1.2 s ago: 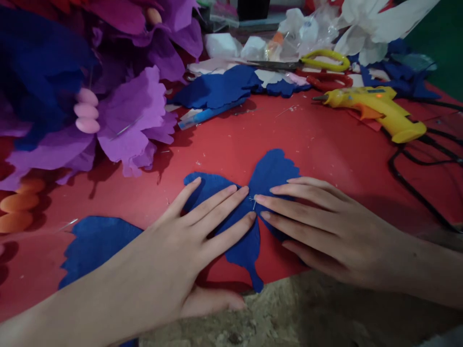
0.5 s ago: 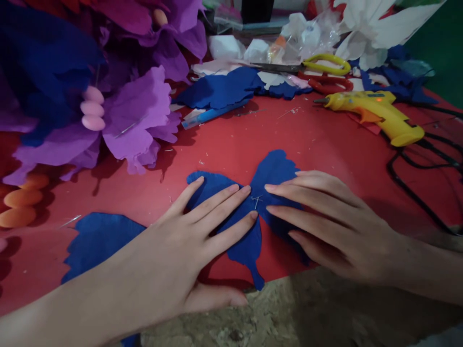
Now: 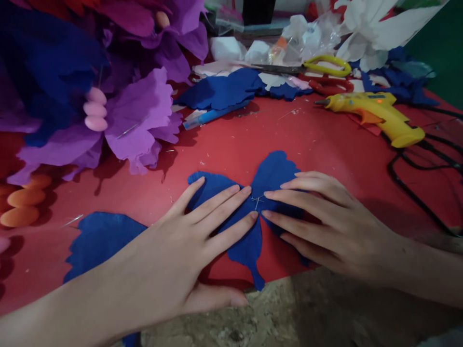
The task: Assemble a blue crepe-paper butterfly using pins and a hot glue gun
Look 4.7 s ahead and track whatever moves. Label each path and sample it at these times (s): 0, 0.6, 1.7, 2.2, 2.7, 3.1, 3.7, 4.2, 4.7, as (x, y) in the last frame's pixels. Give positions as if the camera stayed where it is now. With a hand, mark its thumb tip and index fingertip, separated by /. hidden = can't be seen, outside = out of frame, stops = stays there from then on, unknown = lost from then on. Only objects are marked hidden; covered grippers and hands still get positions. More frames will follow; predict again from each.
yellow hot glue gun: (375, 111) (375, 111) (375, 111) (372, 105) (410, 72) (404, 75) (327, 142) (318, 148) (326, 144)
left hand: (249, 303)/(254, 218) (250, 307)/(256, 219) (242, 292)/(256, 221) (248, 306)/(264, 225) (255, 291)/(269, 215) (248, 288)/(270, 219) (256, 296)/(273, 224) (258, 294)/(273, 223) (255, 297)/(272, 222)
right hand: (283, 232)/(263, 219) (286, 234)/(263, 221) (381, 117)/(380, 112) (360, 122)/(366, 114) (388, 108)/(396, 96) (358, 138)/(375, 112) (328, 174)/(346, 145) (330, 170)/(349, 162) (339, 168)/(361, 169)

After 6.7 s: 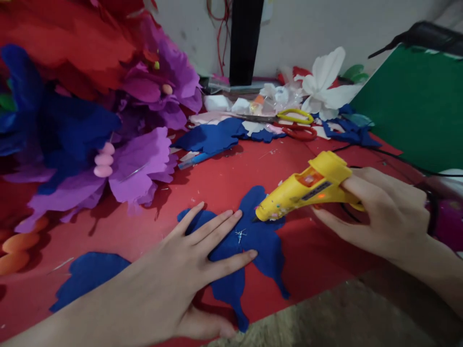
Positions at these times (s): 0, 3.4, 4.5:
yellow hot glue gun: (313, 187) (302, 184) (302, 184)
long clear glue stick: hidden (175, 130) (167, 159)
right hand: (315, 198)/(325, 191) (204, 109)/(179, 120) (278, 123)/(276, 115)

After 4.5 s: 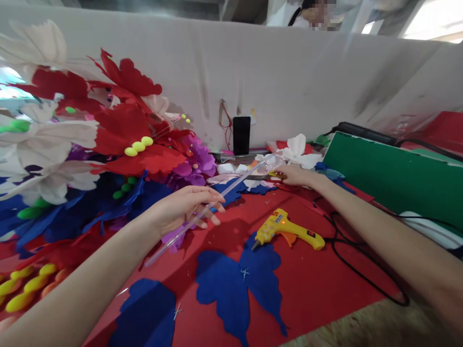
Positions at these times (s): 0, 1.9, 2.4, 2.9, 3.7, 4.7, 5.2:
yellow hot glue gun: (284, 227) (284, 227) (284, 227) (284, 227) (284, 227) (300, 217) (300, 221)
long clear glue stick: (203, 214) (210, 222) (211, 223) (212, 226) (267, 193) (359, 260) (402, 226)
clear glue stick piece: hidden (269, 149) (261, 152) (254, 197) stops
left hand: (223, 201)/(223, 202) (237, 186)/(238, 192) (235, 185)/(239, 194) (236, 184)/(245, 184) (264, 162)/(263, 156) (329, 245)/(326, 236) (335, 229)/(343, 252)

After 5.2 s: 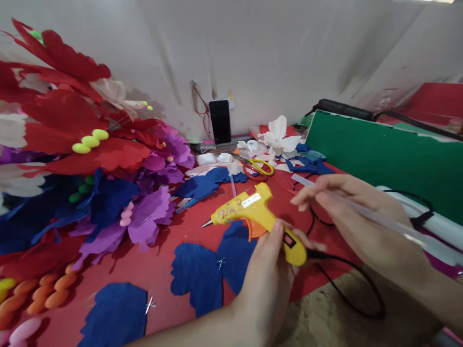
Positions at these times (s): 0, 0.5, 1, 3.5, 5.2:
yellow hot glue gun: (255, 211) (262, 216) (260, 227) (270, 189) (280, 211)
long clear glue stick: (354, 206) (371, 175) (373, 175) (283, 170) (273, 188)
left hand: (289, 215)/(303, 237) (293, 241)/(298, 254) (308, 255)/(311, 278) unknown
right hand: (307, 198)/(302, 201) (307, 179)/(303, 202) (300, 190)/(301, 187) (263, 222)/(280, 204) (275, 232)/(292, 234)

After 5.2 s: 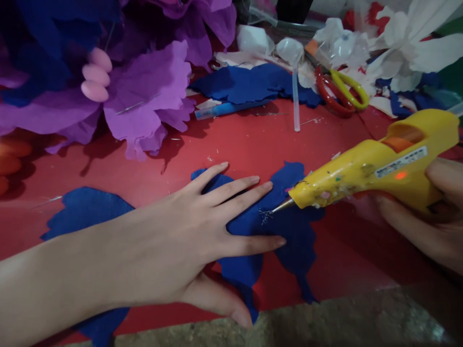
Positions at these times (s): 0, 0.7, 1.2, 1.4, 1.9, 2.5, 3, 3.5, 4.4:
yellow hot glue gun: (385, 167) (385, 164) (385, 163) (379, 167) (373, 171) (372, 169) (383, 167) (374, 165) (371, 167)
long clear glue stick: (458, 109) (455, 106) (453, 104) (458, 104) outside (457, 106) (458, 108) (457, 103) outside
left hand: (253, 306)/(285, 244) (250, 307)/(284, 244) (258, 304)/(282, 244) (258, 306)/(282, 243) (254, 323)/(280, 242) (251, 318)/(282, 242) (258, 321)/(280, 243) (249, 317)/(279, 242) (241, 318)/(281, 241)

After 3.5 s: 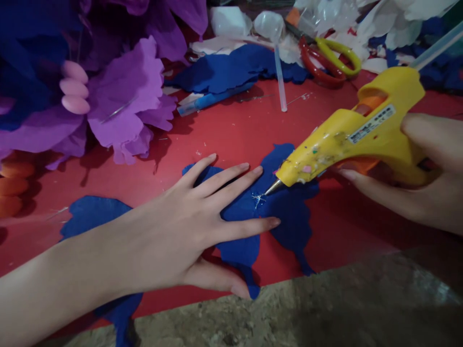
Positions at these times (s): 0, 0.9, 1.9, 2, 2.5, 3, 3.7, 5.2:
yellow hot glue gun: (358, 133) (353, 137) (413, 152) (420, 129) (342, 114) (364, 89) (363, 99) (363, 99)
long clear glue stick: (437, 49) (443, 46) outside hidden (388, 71) (442, 63) (416, 81) (416, 81)
folded blue crepe-paper wings with pins: (97, 220) (97, 220) (97, 220) (97, 220) (97, 220) (119, 256) hidden (314, 181)
left hand: (250, 293)/(274, 224) (243, 295)/(276, 222) (237, 291)/(276, 226) (241, 292)/(275, 227) unknown
right hand: (342, 169)/(406, 166) (333, 176)/(374, 160) (385, 170)/(401, 151) (380, 158)/(407, 143) (335, 144)/(339, 127) (339, 117)/(369, 116) unknown

